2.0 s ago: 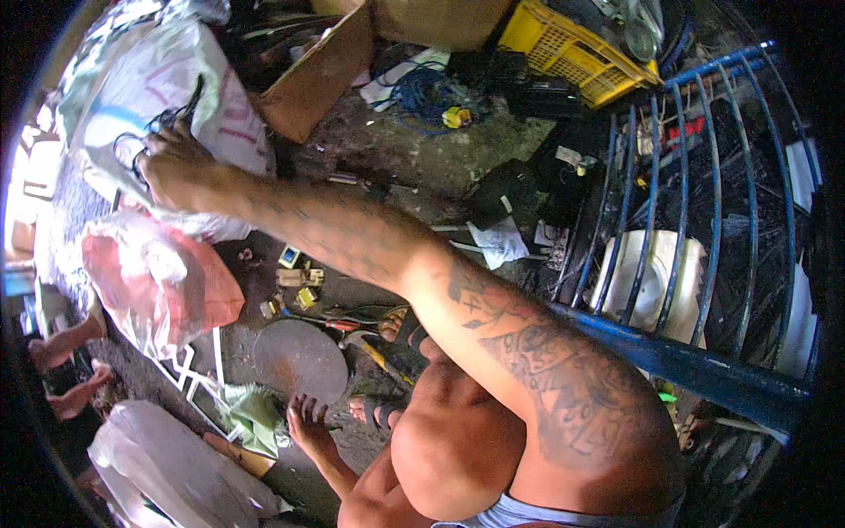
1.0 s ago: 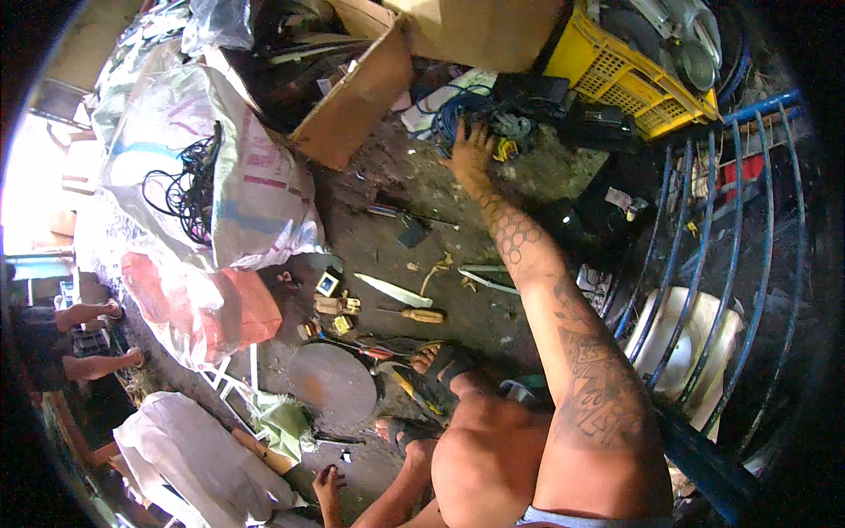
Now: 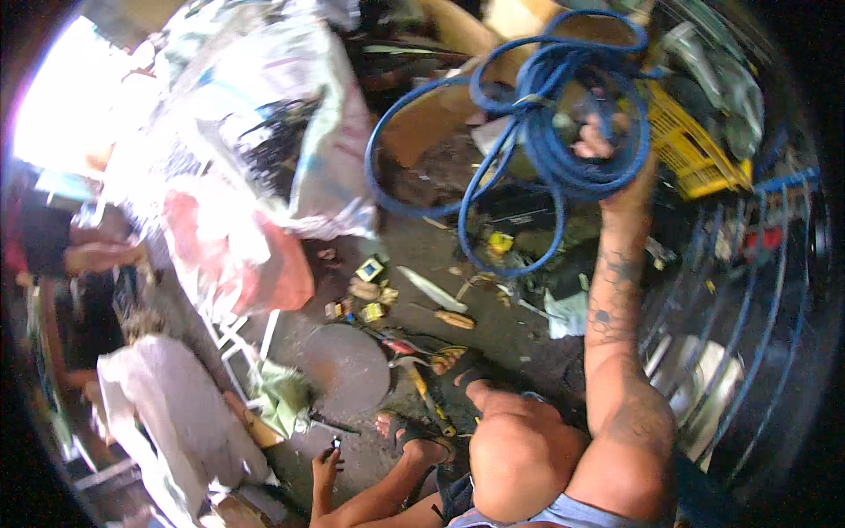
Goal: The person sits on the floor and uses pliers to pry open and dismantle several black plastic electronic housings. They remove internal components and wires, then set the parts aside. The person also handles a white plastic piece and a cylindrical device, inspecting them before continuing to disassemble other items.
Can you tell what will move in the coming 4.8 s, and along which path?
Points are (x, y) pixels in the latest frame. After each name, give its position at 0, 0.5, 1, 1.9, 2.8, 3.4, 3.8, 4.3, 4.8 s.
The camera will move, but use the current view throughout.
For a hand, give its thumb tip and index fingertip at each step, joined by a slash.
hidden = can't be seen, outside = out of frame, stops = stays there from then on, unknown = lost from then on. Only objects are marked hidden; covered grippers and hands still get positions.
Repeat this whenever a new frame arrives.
coiled blue cable: (568, 119) (379, 30) (263, 80) (276, 154) stops
black ribbed plastic housing: (518, 209) (518, 209) (518, 209) (504, 170) (349, 372) (347, 401) (352, 402) (344, 387) (332, 394)
dark metal pliers: (385, 341) (385, 341) (385, 341) (385, 341) (385, 341) (385, 341) (394, 352) (394, 347) (344, 365)
left hand: (338, 450)/(338, 448) (346, 446)/(346, 444) (346, 446)/(348, 445) (342, 452)/(346, 450) (349, 374)/(344, 359) (346, 397)/(344, 390) (356, 407)/(344, 388) (360, 406)/(335, 380) (348, 399)/(320, 376)
right hand: (620, 116)/(595, 102) (513, 8)/(475, 0) (298, 84)/(302, 73) (492, 174)/(520, 175) (374, 381)/(370, 338) (443, 349)/(437, 325) (434, 354)/(438, 339) (436, 355)/(440, 335) (412, 352)/(401, 337)

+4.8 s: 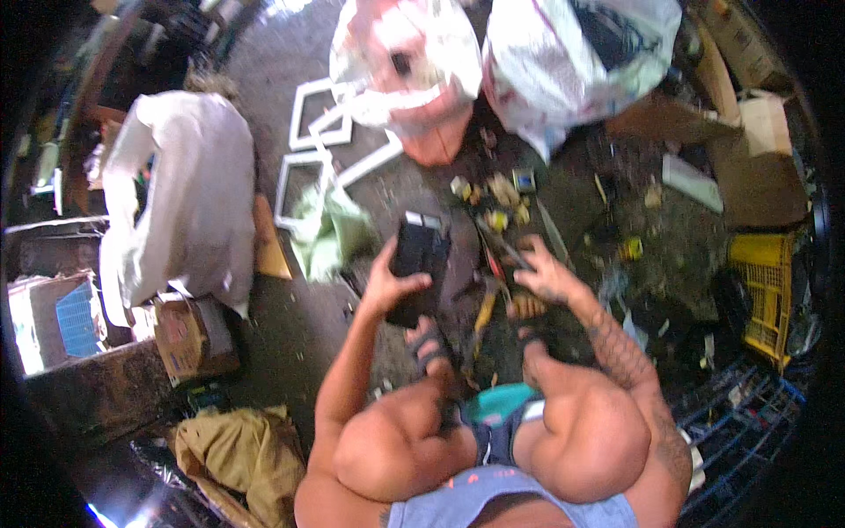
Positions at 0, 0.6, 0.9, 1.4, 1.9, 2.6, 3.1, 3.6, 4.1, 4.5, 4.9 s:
black ribbed plastic housing: (419, 267) (418, 273) (413, 270) (425, 237) (423, 250) (420, 268) (446, 259) (426, 268) (423, 276) (449, 256) (432, 260)
dark metal pliers: (506, 248) (486, 265) (476, 279) (479, 272) (499, 248) (482, 265) (457, 282) (484, 262) (470, 282) (459, 270) (471, 255)
left hand: (428, 282)/(407, 240) (429, 289)/(408, 235) (411, 295)/(402, 245) (432, 259)/(422, 221) (438, 267)/(404, 207) (426, 286)/(403, 228) (438, 271)/(450, 238) (437, 277)/(422, 243) (436, 295)/(414, 233) (449, 273)/(447, 232) (443, 280)/(428, 241)
right hand: (516, 279)/(512, 259) (512, 291)/(497, 275) (517, 314)/(504, 306) (533, 284)/(531, 302) (526, 276)/(500, 244) (508, 296)/(507, 292) (533, 296)/(512, 300) (522, 300)/(495, 271) (519, 298)/(510, 288) (531, 278)/(534, 294) (521, 288)/(497, 267)

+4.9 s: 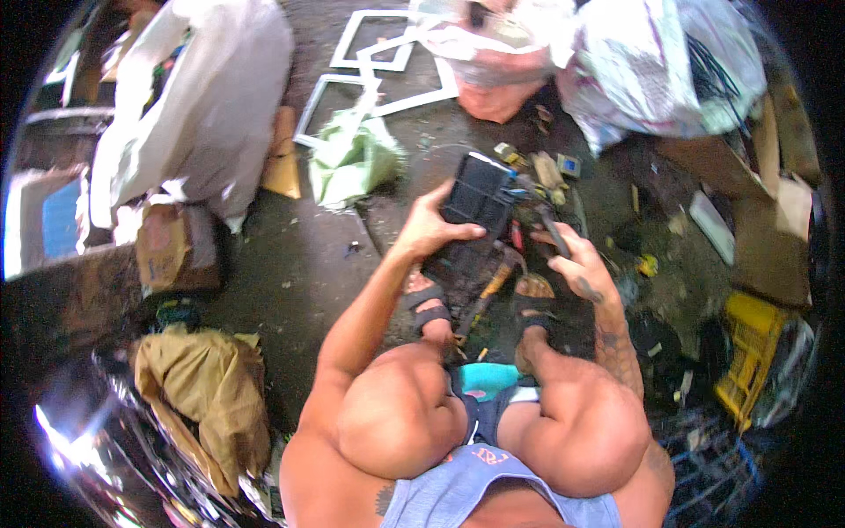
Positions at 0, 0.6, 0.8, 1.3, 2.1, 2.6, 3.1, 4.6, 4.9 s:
black ribbed plastic housing: (473, 215) (463, 231) (455, 233) (480, 235) (480, 214) (488, 218) (469, 214) (468, 220) (479, 232)
dark metal pliers: (544, 219) (530, 243) (526, 244) (537, 248) (534, 244) (540, 239) (546, 238) (537, 241) (537, 252)
left hand: (479, 238)/(468, 194) (471, 251)/(456, 183) (461, 253)/(454, 201) (464, 243)/(485, 201) (473, 245)/(462, 173) (478, 227)/(494, 201) (479, 234)/(462, 172) (469, 241)/(465, 209) (482, 235)/(481, 221)
right hand: (554, 269)/(535, 241) (545, 273)/(539, 250) (537, 284)/(538, 282) (561, 283)/(559, 290) (548, 268)/(543, 258) (567, 272)/(566, 282) (552, 275)/(537, 239) (555, 283)/(555, 285) (547, 283)/(540, 280)

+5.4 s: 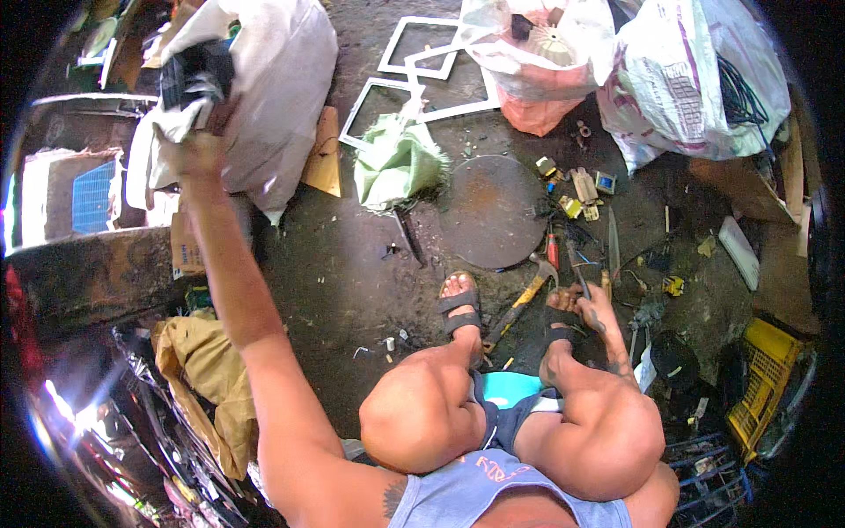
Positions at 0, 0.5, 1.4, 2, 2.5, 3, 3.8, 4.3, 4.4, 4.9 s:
dark metal pliers: (584, 284) (529, 293) (525, 265) (529, 260) (536, 263) stops
white plastic rectangular frames: (420, 79) (420, 79) (437, 75) (433, 78) (408, 27) outside (544, 15) (552, 38) (567, 30) (567, 30)
pink and white plastic sack: (536, 55) (536, 55) (536, 55) (536, 55) (536, 55) (545, 28) (538, 27) (534, 25) (528, 29) (519, 51)
left hand: (187, 112)/(218, 95) (410, 123)/(392, 111) (476, 116)/(463, 86) (450, 136)/(446, 105) (393, 42)/(378, 44) outside (533, 22)/outside (524, 3)/outside (514, 8)/outside (539, 14)/outside
right hand: (578, 301)/(574, 294) (541, 318)/(538, 307) (530, 287)/(530, 282) (532, 272)/(539, 269) (613, 83)/(619, 72) (609, 52)/(622, 43) (612, 60)/(616, 49) (614, 59)/(619, 48) (618, 54)/(624, 40) (603, 28)/(608, 26)

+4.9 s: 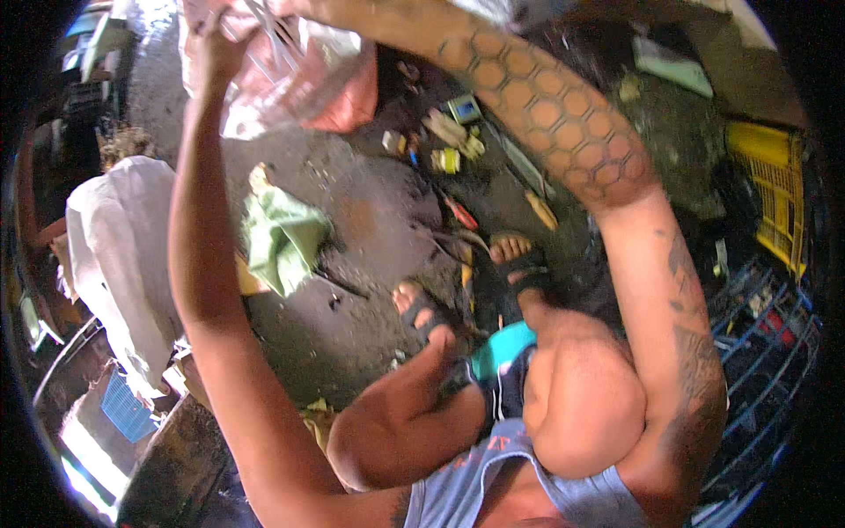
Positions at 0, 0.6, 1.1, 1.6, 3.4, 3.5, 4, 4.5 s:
pink and white plastic sack: (284, 63) (284, 38) stops
black power cord: hidden (465, 183) (744, 31) hidden hidden hidden hidden hidden
small yellow transformer: (617, 156) (617, 156) (617, 156) (617, 156) (609, 148) (612, 155) (444, 131) (404, 94)
left hand: (257, 26)/(222, 8) (463, 251)/(459, 233) (421, 231)/(412, 218) (395, 236)/(389, 225) (404, 241)/(398, 229) (401, 241)/(396, 228) (420, 240)/(412, 226) (422, 193)/(413, 178)
right hand: outside (474, 196)/(479, 175) (717, 66)/(674, 47) outside (605, 124)/(616, 109) (603, 163)/(614, 151) (449, 143)/(457, 125) (574, 154)/(582, 131)

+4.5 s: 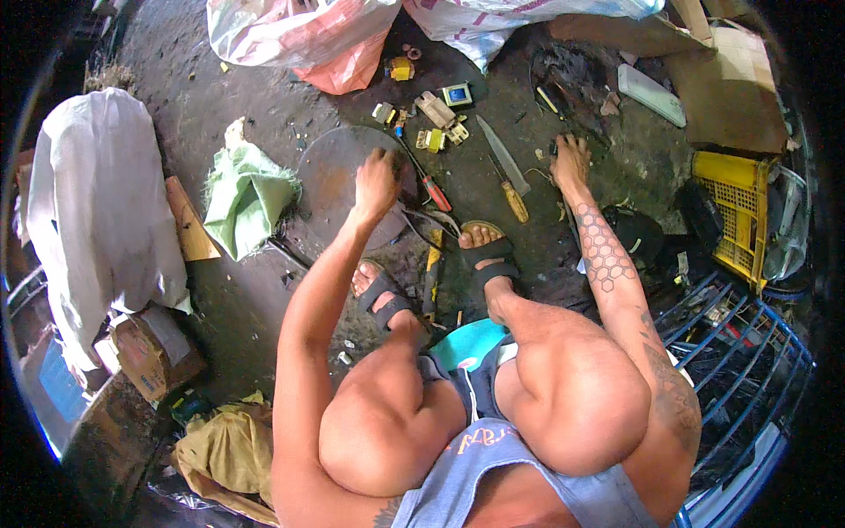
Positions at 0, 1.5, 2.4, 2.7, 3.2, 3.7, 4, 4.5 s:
black cylindrical electric kettle: (634, 235) (634, 235) (620, 218) (653, 190) (582, 448) (551, 407) (503, 338) (521, 332)
left hand: (399, 171)/(393, 155) (169, 223)/(173, 206) (214, 423)/(186, 369) (296, 399)/(268, 340) (490, 489)/(395, 352) (524, 424)/(430, 332) (500, 363)/(423, 261) (387, 276)/(392, 280)
right hand: (550, 158)/(560, 139) (481, 234)/(487, 222) (628, 214)/(625, 225) (646, 215)/(665, 209) (733, 389)/(762, 288) (646, 445)/(717, 223) (555, 346)/(557, 213) (521, 346)/(579, 289)

